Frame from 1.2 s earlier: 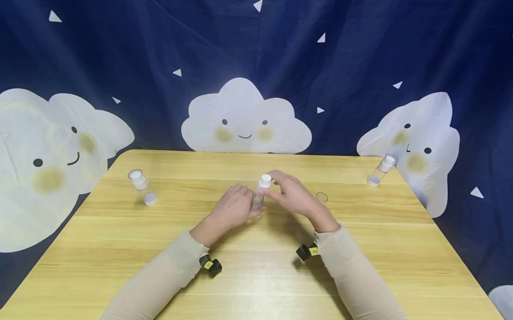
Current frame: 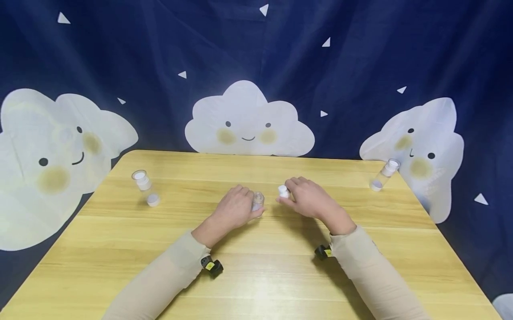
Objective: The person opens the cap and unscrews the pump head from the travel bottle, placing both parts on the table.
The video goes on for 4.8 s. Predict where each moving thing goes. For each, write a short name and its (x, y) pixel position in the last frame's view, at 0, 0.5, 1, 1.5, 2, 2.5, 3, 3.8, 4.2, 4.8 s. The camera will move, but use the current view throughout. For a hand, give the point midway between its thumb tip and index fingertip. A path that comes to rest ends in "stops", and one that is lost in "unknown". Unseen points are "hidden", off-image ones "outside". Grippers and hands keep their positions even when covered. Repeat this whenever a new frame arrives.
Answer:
white pump head: (284, 192) (280, 203) (281, 205) (281, 204) (282, 206) (283, 206) stops
left hand: (255, 207) (255, 207) (255, 207) (255, 206) (255, 207) (254, 205) (254, 206) (247, 205) (244, 205) (237, 204)
right hand: (281, 198) (279, 206) (279, 209) (280, 210) (281, 210) (283, 210) (283, 210) (285, 213) stops

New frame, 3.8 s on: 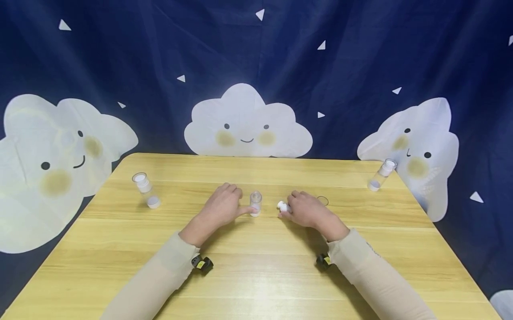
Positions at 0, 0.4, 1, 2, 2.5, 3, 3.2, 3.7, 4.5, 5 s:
clear travel bottle: (148, 194) (148, 194) (148, 194) (148, 194) (148, 194) (148, 194) (148, 194) (147, 194) (154, 197) (155, 204)
clear plastic cap: (141, 180) (141, 180) (141, 180) (141, 180) (141, 180) (141, 180) (141, 180) (140, 179) (146, 182) (148, 189)
white pump head: (143, 183) (143, 183) (143, 183) (143, 183) (143, 183) (143, 183) (143, 183) (143, 183) (149, 186) (150, 193)
left hand: (245, 206) (242, 205) (236, 205) (185, 212) (148, 211) (124, 207) (125, 202) (143, 194) (157, 199) (160, 209)
right hand: (284, 213) (284, 215) (286, 213) (262, 194) (229, 196) (202, 205) (199, 206) (197, 207) (191, 204) (179, 203)

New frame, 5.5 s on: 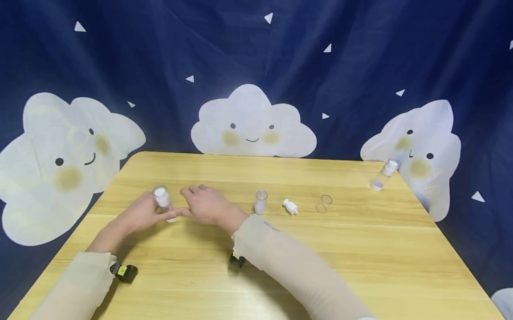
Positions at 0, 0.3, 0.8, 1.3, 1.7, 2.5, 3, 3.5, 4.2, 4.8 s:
clear travel bottle: (167, 208) (171, 212) (178, 216) (189, 219) (198, 222) (221, 225) (237, 226) (252, 226) (263, 225) (261, 224)
clear plastic cap: (160, 193) (165, 197) (173, 200) (184, 205) (194, 208) (218, 211) (236, 211) (252, 212) (264, 212) (262, 211)
white pump head: (162, 196) (166, 200) (174, 203) (185, 207) (195, 209) (218, 212) (235, 213) (251, 214) (264, 214) (261, 213)
left hand: (170, 215) (175, 217) (184, 216) (194, 219) (203, 223) (223, 229) (242, 228) (255, 225) (268, 221) (262, 229)
right hand: (175, 204) (168, 209) (173, 210) (185, 213) (194, 216) (218, 220) (235, 221) (249, 220) (260, 219) (258, 216)

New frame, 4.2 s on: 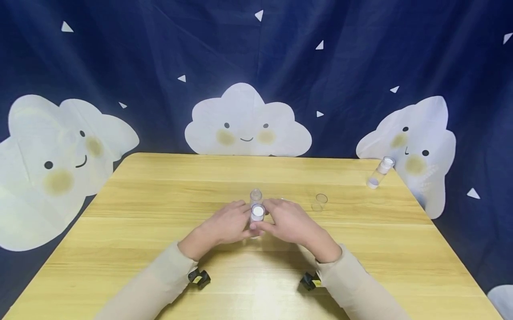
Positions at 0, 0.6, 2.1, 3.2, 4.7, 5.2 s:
clear plastic cap: (257, 212) (255, 211) (255, 211) (267, 192) (324, 214) (328, 219)
left hand: (262, 221) (256, 229) (256, 232) (255, 229) (255, 223) (255, 223)
right hand: (253, 219) (252, 217) (251, 216) (265, 198) (324, 219) (326, 224)

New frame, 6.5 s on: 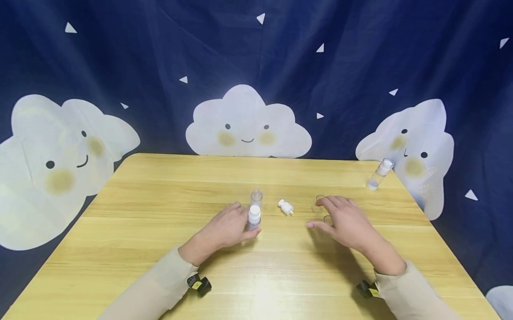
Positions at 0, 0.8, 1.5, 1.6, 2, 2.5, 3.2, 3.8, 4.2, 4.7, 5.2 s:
right hand: (312, 216) (262, 215) (249, 216) (248, 216) (247, 215) (250, 222) (248, 212) (251, 219) stops

